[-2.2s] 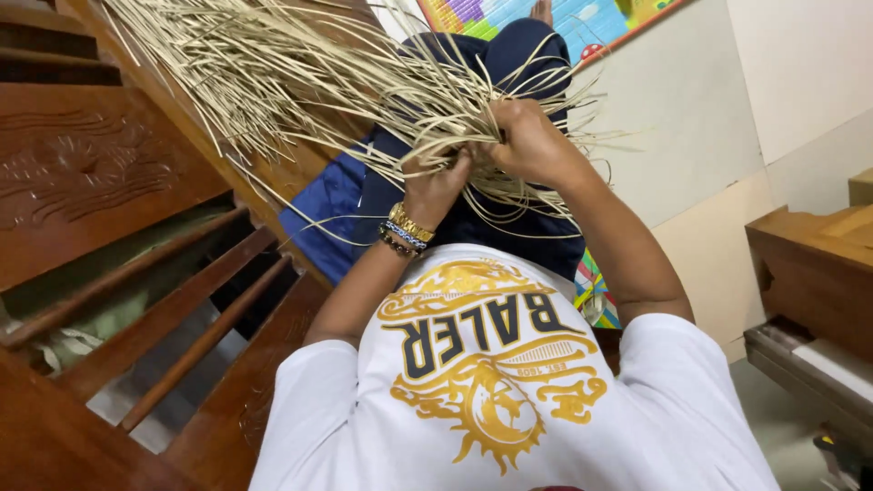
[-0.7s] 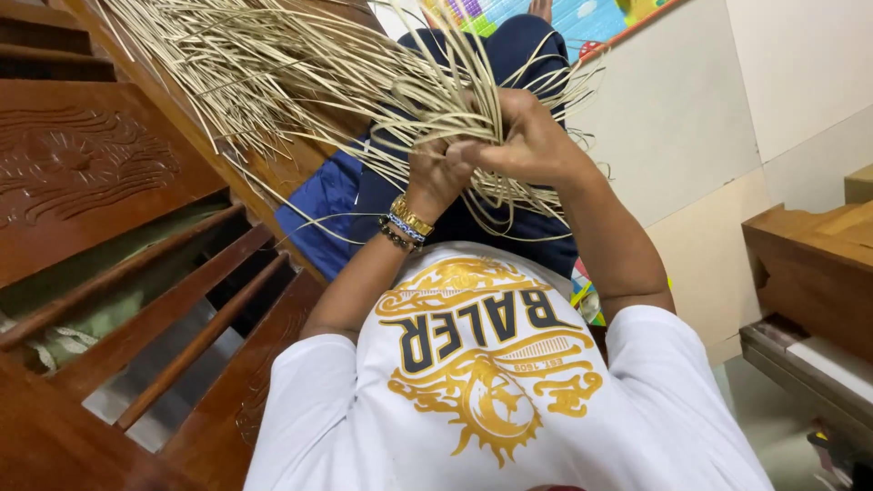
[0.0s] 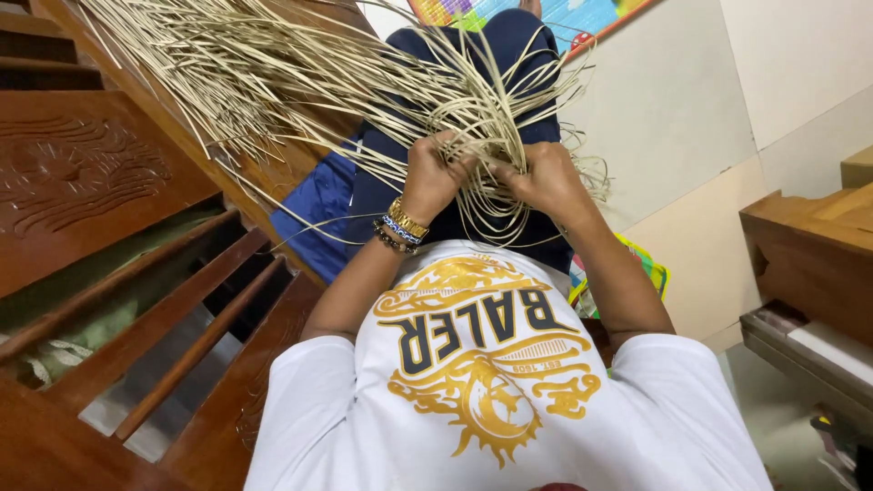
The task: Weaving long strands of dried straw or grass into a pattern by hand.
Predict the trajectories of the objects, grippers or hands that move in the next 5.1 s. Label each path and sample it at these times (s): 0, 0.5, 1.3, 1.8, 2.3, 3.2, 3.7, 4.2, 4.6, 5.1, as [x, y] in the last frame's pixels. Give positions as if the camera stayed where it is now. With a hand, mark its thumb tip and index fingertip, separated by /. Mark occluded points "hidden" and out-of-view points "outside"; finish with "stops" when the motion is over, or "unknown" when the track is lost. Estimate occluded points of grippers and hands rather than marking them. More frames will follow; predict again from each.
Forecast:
partly woven straw piece: [477, 134] [462, 122] [481, 132] [455, 118] [478, 124] [460, 110] [459, 116] [476, 120] [490, 137] [476, 112]
left hand: [475, 158]/[470, 153] [475, 147]/[475, 157] [473, 148]/[474, 143] [476, 151]/[469, 141] [475, 148]/[476, 147] [475, 146]/[473, 140] [469, 142]/[465, 132] [459, 130]/[467, 132] [458, 139]/[460, 133] [462, 119]/[451, 96]
right hand: [499, 171]/[515, 186] [458, 145]/[458, 148] [495, 174]/[497, 165] [462, 134]/[465, 126] [496, 151]/[509, 157] [475, 132]/[465, 131] [483, 127]/[476, 124] [492, 144]/[488, 144] [522, 199]/[527, 172] [456, 233]/[480, 157]

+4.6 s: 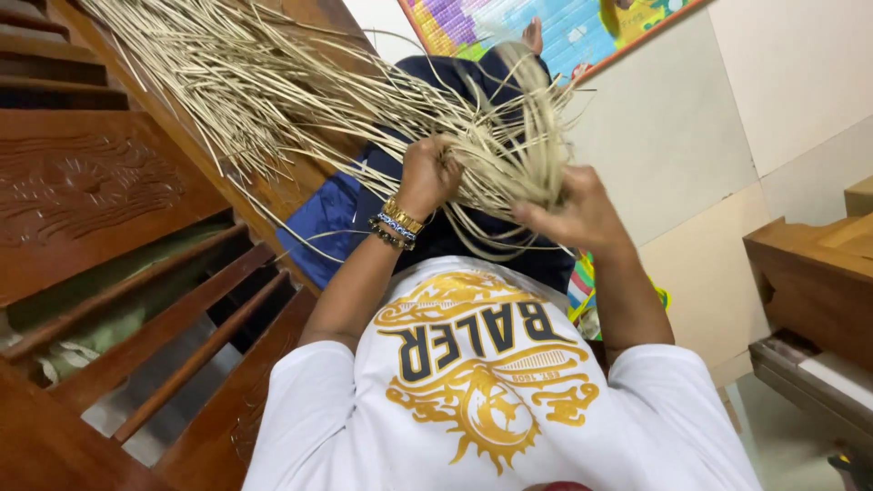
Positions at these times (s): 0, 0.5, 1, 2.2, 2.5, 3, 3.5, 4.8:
partly woven straw piece: [488, 157] [475, 133] [452, 158] [468, 159] [474, 149] [474, 160] [459, 173] [481, 183]
left hand: [458, 159]/[460, 153] [461, 140]/[452, 119] [341, 47]/[353, 44] [459, 159]/[448, 180] [467, 158]/[458, 189] [431, 175]/[414, 176] [461, 187]/[435, 145] [297, 69]/[304, 40]
right hand: [519, 215]/[524, 190] [456, 246]/[479, 175] [476, 198]/[478, 199] [535, 239]/[534, 219] [587, 283]/[611, 265] [550, 240]/[580, 188] [484, 231]/[467, 204] [508, 233]/[484, 203]

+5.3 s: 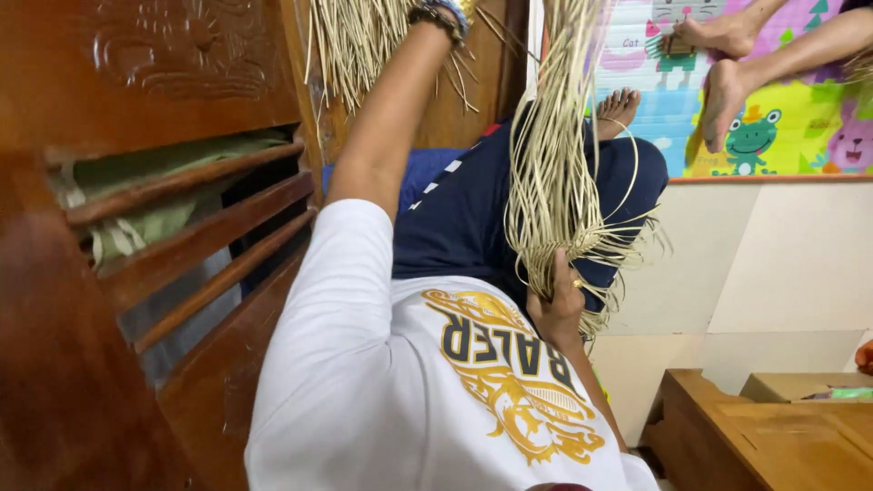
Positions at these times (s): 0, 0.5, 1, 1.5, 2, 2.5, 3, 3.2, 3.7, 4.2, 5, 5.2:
partly woven straw piece: [557, 235] [547, 222] [546, 236] [530, 244] [527, 207] [536, 200] stops
single long straw strand: hidden hidden hidden hidden hidden hidden hidden hidden [399, 76] [395, 82] [387, 129] [462, 147]
right hand: [533, 276]/[558, 251] [529, 269]/[545, 236] [526, 279]/[543, 245] [516, 289]/[514, 260] [498, 263]/[538, 217] [605, 257]/[616, 240] [606, 262]/[612, 246] [605, 262]/[611, 247] [612, 265]/[616, 251] [615, 256]/[619, 242] [642, 254]/[648, 237] [569, 295]/[520, 217]

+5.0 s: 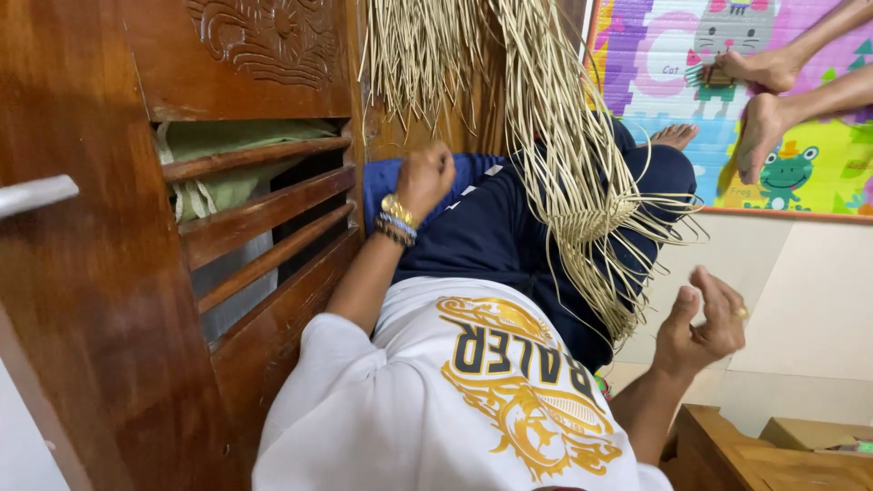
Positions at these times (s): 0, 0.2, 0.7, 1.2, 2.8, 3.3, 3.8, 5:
single long straw strand: [439, 142] [512, 165] [797, 253] [651, 279] [492, 209] [470, 90] hidden [736, 355]
left hand: [446, 158]/[448, 160] [515, 249]/[514, 248] [525, 250]/[527, 250] [571, 276]/[567, 271] [303, 243]/[313, 254] unknown
right hand: [687, 284]/[694, 268] [621, 312]/[573, 234] [708, 284]/[734, 281] [576, 284]/[575, 282] [675, 264]/[671, 263] [699, 335]/[695, 333] [758, 328]/[756, 326] [810, 386]/[810, 380]

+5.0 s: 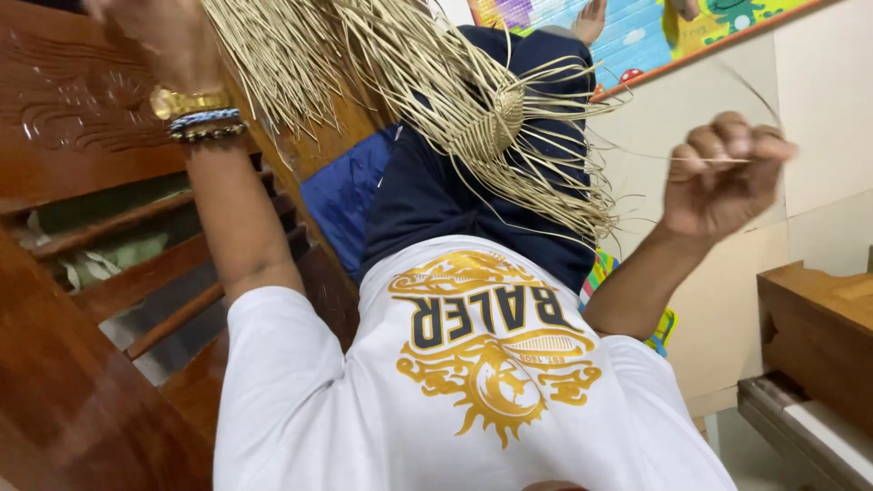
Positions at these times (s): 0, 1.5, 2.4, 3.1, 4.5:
partly woven straw piece: [486, 128] [486, 128] [505, 127] [490, 121] [485, 123]
single long straw strand: [689, 160] [479, 112] [470, 135] [455, 174] [328, 235]
right hand: [778, 151]/[769, 143] [508, 137]/[511, 95] [473, 151]/[472, 121] [486, 148]/[472, 133] [482, 115]/[477, 90]

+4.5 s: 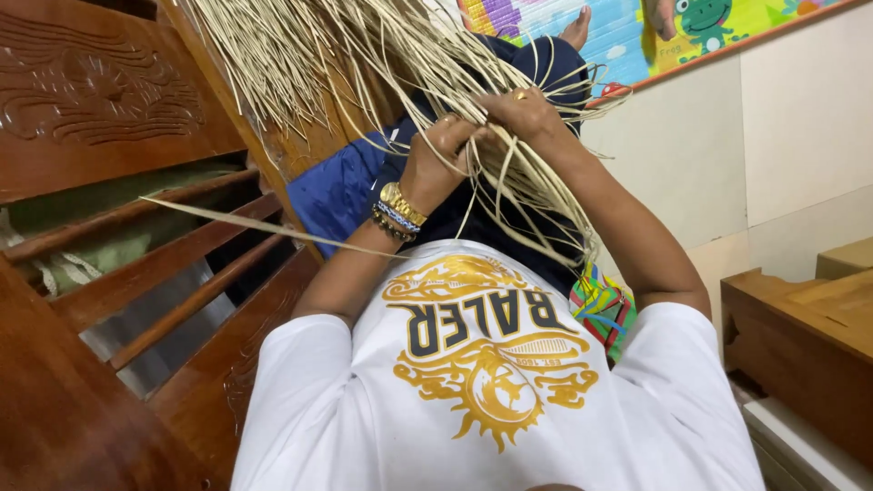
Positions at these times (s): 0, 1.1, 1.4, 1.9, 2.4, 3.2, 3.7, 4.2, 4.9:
partly woven straw piece: [480, 131] [486, 135] [485, 141] [480, 141] [483, 140] [491, 155] [503, 150] [496, 151] [495, 147]
single long straw strand: [321, 240] [311, 242] [306, 235] [304, 240] [313, 230] [342, 235] [346, 224] [359, 229] [331, 232]
left hand: [480, 135]/[477, 138] [489, 144]/[482, 140] [479, 134]/[481, 138] [487, 139]/[484, 139] [493, 152]/[488, 137] [494, 153]/[491, 147] [499, 152]/[495, 151] [501, 149]/[499, 145] [507, 150]/[499, 147]
right hand: [477, 123]/[473, 98] [488, 140]/[489, 130] [484, 154]/[480, 148] [483, 149]/[483, 141] [485, 126]/[483, 120] [515, 142]/[518, 134] [616, 132]/[615, 92] [504, 161]/[503, 154] [508, 158]/[502, 155]

